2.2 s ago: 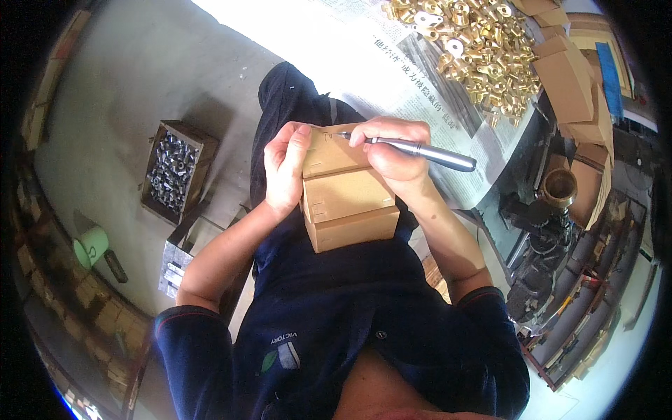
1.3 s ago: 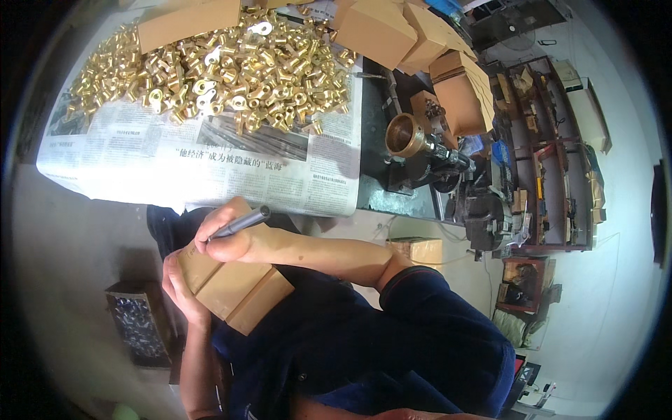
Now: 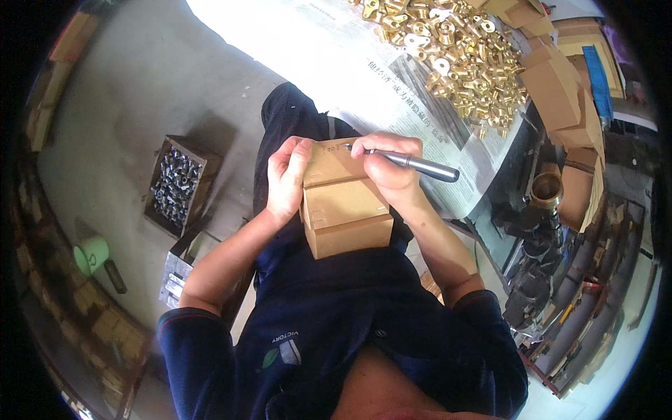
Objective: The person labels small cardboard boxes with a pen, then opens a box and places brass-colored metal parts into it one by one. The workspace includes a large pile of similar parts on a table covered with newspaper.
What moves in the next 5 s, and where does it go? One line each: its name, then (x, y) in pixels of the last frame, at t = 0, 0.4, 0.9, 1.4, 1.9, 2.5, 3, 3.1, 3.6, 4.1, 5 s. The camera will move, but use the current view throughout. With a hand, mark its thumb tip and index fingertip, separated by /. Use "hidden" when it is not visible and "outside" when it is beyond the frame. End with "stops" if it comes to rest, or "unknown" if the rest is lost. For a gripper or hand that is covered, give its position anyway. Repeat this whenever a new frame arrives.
silver pen: (404, 161) (409, 164) (411, 162) (416, 163) (416, 160) (403, 175) (408, 172) (410, 170) (410, 170) (414, 170) (400, 218)
right hand: (372, 159)/(358, 154) (372, 159)/(363, 158) (375, 158)/(365, 154) (381, 159)/(368, 154) (386, 159)/(370, 155) (371, 176)/(358, 169) (377, 173)/(365, 170) (376, 172)/(366, 170) (380, 172)/(368, 166) (386, 173)/(370, 168) (365, 221)/(357, 204)

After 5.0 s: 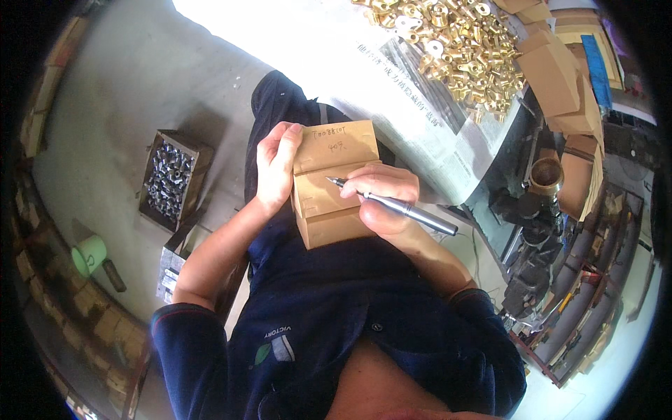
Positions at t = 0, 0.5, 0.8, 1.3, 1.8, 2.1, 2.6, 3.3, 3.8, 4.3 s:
silver pen: (393, 204) (388, 205) (393, 202) (396, 201) (400, 200) (400, 201) (403, 202) (406, 198) (411, 196) (399, 215)
right hand: (355, 207)/(347, 191) (353, 205)/(346, 191) (356, 203)/(350, 190) (361, 201)/(354, 192) (365, 199)/(357, 189) (366, 200)/(358, 191) (365, 200)/(361, 190) (374, 192)/(367, 185) (382, 192)/(372, 185) (364, 220)/(358, 201)

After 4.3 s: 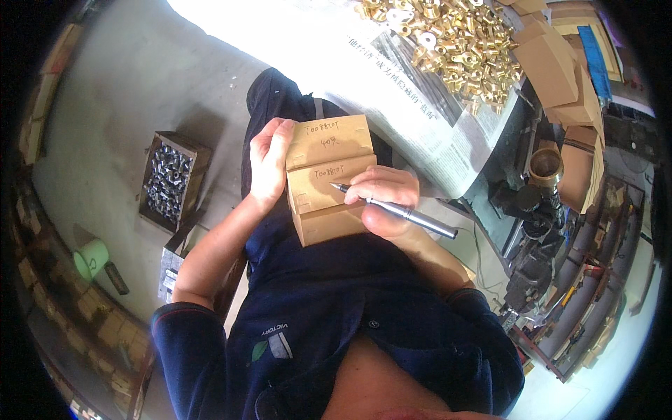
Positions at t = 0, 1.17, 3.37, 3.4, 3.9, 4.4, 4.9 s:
silver pen: (395, 209) (403, 205) (404, 252) (403, 251) (403, 245) (404, 244) (409, 244)
right hand: (358, 215)/(353, 196) (366, 207)/(362, 194) (373, 260)/(362, 238) (370, 259)/(360, 237) (366, 243)/(358, 229) (368, 247)/(362, 232) (376, 242)/(370, 231)

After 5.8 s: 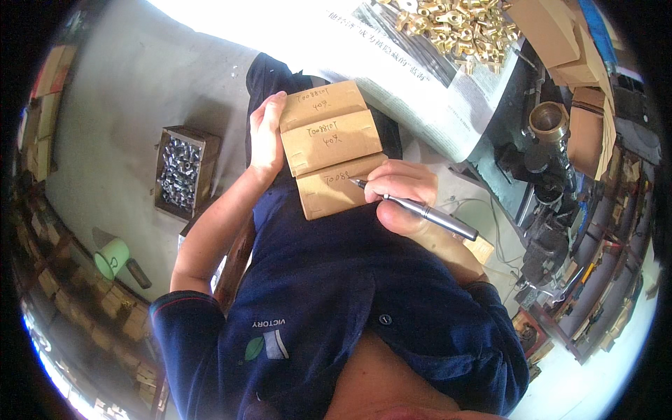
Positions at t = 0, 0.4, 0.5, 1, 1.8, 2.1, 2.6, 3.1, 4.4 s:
stack of three small cardboard boxes: (332, 146) (330, 145) (330, 145) (330, 146) (330, 146) (331, 146) (329, 144) (329, 145) (297, 125)
silver pen: (414, 207) (417, 204) (420, 204) (421, 202) (409, 216) (412, 214) (417, 211) (423, 207) (417, 138)
right hand: (378, 203)/(372, 195) (380, 202)/(377, 191) (380, 202)/(378, 191) (385, 198)/(382, 188) (375, 224)/(367, 203) (379, 219)/(372, 205) (381, 216)/(377, 203) (385, 209)/(383, 198) (414, 151)/(367, 129)

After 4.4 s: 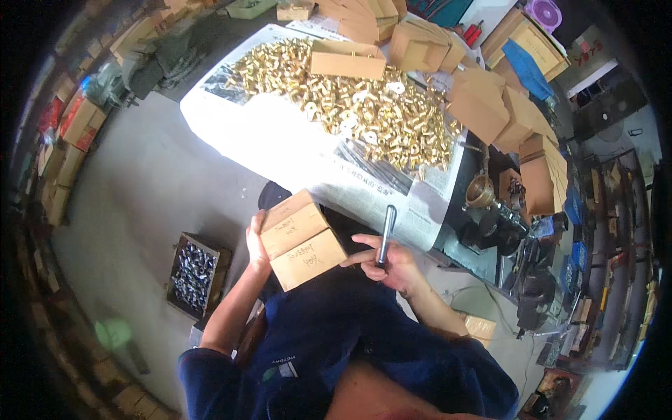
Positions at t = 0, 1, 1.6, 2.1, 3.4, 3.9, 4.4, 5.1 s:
stack of three small cardboard boxes: (300, 239) (254, 24) stops
silver pen: (385, 236) (306, 2) (254, 89) (281, 119) (310, 62) (292, 95) (292, 84) (315, 33)
open cardboard box: (348, 60) (348, 60) (348, 60) (348, 60) (348, 60) (348, 60) (348, 60) (334, 58)
left hand: (259, 211)/(275, 213) (176, 143)/(187, 143) (182, 112)/(193, 112) (260, 101)/(272, 114) (260, 118)/(263, 114) (260, 123)/(256, 115) (255, 98)/(256, 100) (283, 68)/(282, 78)
right hand: (383, 244)/(350, 236) (277, 1)/(253, 7) (267, 67)/(270, 59) (283, 102)/(280, 88) (270, 21)/(294, 34) (254, 88)/(266, 97) (319, 67)/(314, 71) (344, 68)/(348, 66)

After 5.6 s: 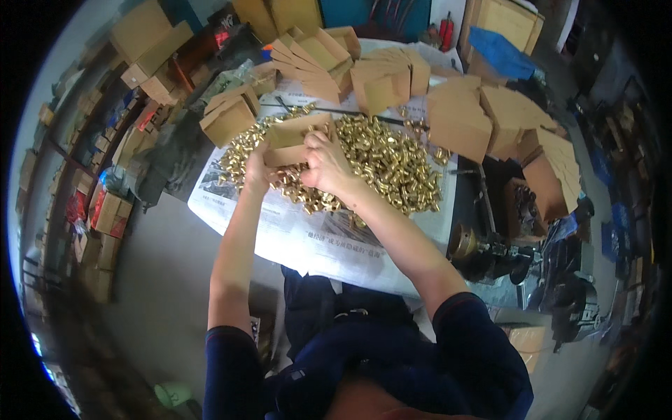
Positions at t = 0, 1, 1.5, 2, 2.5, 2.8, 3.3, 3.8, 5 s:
open cardboard box: (298, 140) (385, 251) (382, 257) stops
brass metal part: hidden (393, 242) (401, 245) (394, 254) (395, 260) (396, 265) (378, 252) (383, 251) (381, 260)
brass metal part: hidden (409, 247) (409, 247) (409, 247) (409, 247) (409, 247) (408, 247) (407, 245) (419, 278)
left hand: (264, 139)/(272, 142) (354, 254)/(349, 242) (394, 259)/(400, 250) (392, 247)/(393, 249) (387, 260)/(394, 253) (386, 271)/(398, 260) (370, 259)/(375, 249) stops
right hand: (307, 175)/(306, 159) (404, 309)/(400, 291) (400, 310)/(398, 295) (405, 294)/(399, 275) (417, 282)/(400, 271) (420, 279)/(403, 271) (409, 281)/(410, 263) (405, 274)/(411, 267) (428, 303)/(421, 285)

